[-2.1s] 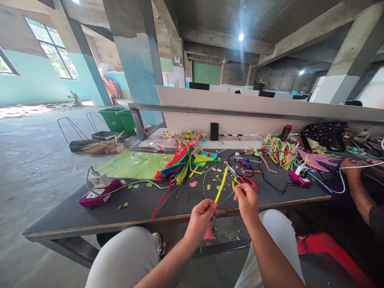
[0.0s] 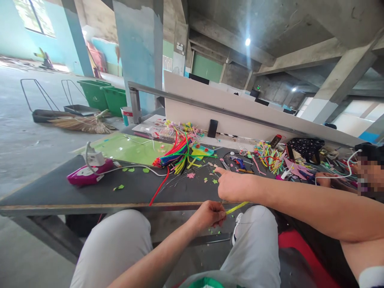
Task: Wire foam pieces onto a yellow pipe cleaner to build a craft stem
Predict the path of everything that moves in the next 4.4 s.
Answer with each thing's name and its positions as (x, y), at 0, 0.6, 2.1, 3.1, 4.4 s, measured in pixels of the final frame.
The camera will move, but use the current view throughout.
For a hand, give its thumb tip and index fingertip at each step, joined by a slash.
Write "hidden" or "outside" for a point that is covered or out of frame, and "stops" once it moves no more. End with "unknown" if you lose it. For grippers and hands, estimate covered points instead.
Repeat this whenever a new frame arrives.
yellow pipe cleaner stem with thin wires: (235, 208) (237, 192) (223, 177) (227, 175) (228, 175)
left hand: (229, 215)/(225, 221) (229, 206)/(226, 214) (219, 195)/(221, 199) (226, 202)/(225, 204) (226, 206)/(223, 212)
right hand: (226, 196)/(235, 198) (238, 164)/(238, 171) (221, 195)/(216, 189) (224, 190)/(221, 191) (226, 193)/(222, 196)

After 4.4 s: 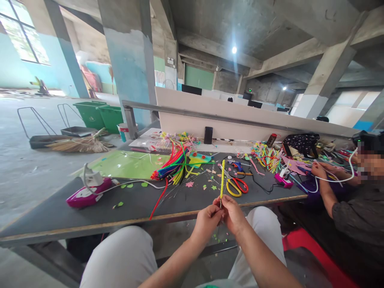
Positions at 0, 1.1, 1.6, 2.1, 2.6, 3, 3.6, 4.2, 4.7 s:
yellow pipe cleaner stem with thin wires: (223, 180) (217, 184) (219, 184) (217, 187) (214, 190) (211, 192) (186, 208) (212, 179) (210, 181)
left hand: (224, 211)/(221, 217) (210, 196)/(213, 197) (210, 196)/(213, 203) (205, 193)/(208, 193) (197, 188)/(197, 196) (194, 186)/(198, 187) (183, 184)/(184, 184) (209, 198)/(208, 195) (209, 198)/(208, 201)
right hand: (222, 198)/(219, 201) (217, 202)/(215, 206) (219, 202)/(218, 205) (218, 206)/(216, 209) (216, 209)/(215, 212) (214, 212)/(212, 215) (192, 226)/(190, 231) (210, 198)/(208, 195) (212, 199)/(210, 197)

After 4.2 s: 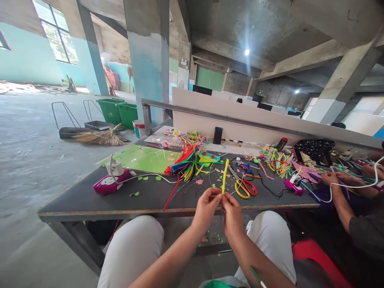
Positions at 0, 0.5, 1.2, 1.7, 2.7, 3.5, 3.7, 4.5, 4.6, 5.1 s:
left hand: (222, 196)/(221, 193) (221, 196)/(219, 199) (218, 191)/(217, 195) (216, 190)/(218, 196) (224, 196)/(224, 202) stops
right hand: (222, 196)/(220, 193) (224, 198)/(221, 196) (223, 199)/(222, 199) (224, 200)/(224, 202) (224, 197)/(222, 192) (238, 189)/(237, 190) (239, 189)/(239, 190) stops

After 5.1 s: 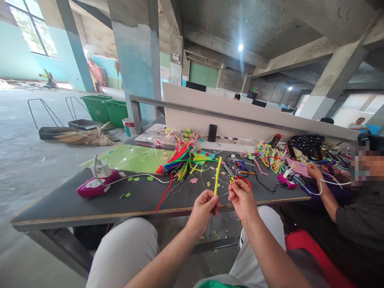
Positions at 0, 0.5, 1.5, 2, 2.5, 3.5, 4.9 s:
yellow pipe cleaner stem with thin wires: (217, 177) (216, 177) (219, 179) (218, 178) (220, 181) (225, 186) (213, 178)
left hand: (218, 196)/(215, 200) (217, 195)/(215, 200) (221, 199)/(217, 202) (219, 197)/(215, 201) (219, 199)/(216, 203) (222, 204)/(219, 208) (215, 193)/(215, 191)
right hand: (233, 184)/(233, 185) (231, 187)/(229, 183) (231, 188)/(231, 185) (236, 181)/(235, 180) (240, 174)/(238, 173) (226, 167)/(227, 169) (214, 201)/(213, 203)

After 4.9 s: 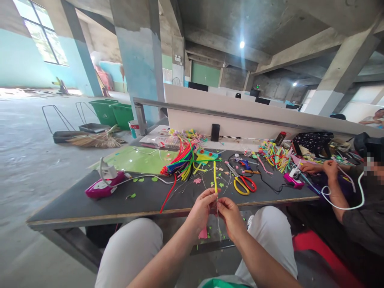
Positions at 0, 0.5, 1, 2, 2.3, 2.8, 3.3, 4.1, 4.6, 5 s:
yellow pipe cleaner stem with thin wires: (215, 179) (215, 179) (234, 175) (203, 193) (203, 196) (201, 196) (210, 183) (207, 185) (205, 188) (199, 194)
left hand: (218, 194)/(219, 192) (214, 190)/(215, 183) (217, 190)/(219, 182) (196, 179)/(195, 174) (197, 182)/(196, 182) (194, 180)/(195, 178) (214, 196)/(218, 190) (211, 190)/(212, 178) (189, 175)/(191, 167) (189, 178)/(189, 183)
right hand: (218, 202)/(217, 205) (219, 197)/(218, 202) (234, 193)/(230, 197) (212, 204)/(210, 210) (211, 206)/(212, 215) (211, 206)/(210, 214) (216, 200)/(215, 210) (213, 205)/(212, 216) unknown

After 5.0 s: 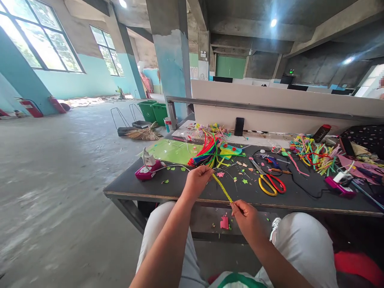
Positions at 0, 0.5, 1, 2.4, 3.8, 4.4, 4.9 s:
yellow pipe cleaner stem with thin wires: (223, 188) (225, 189) (225, 189) (220, 182) (250, 158) (235, 154) (252, 153)
left hand: (213, 171)/(213, 175) (214, 171)/(211, 177) (216, 170)/(213, 178) (202, 159)/(208, 161) (247, 140)/(246, 137) unknown
right hand: (232, 204)/(233, 214) (238, 198)/(231, 193) (226, 192)/(223, 194) (227, 197)/(226, 201) (253, 172)/(249, 177) (237, 168)/(234, 168) (250, 168)/(247, 168)

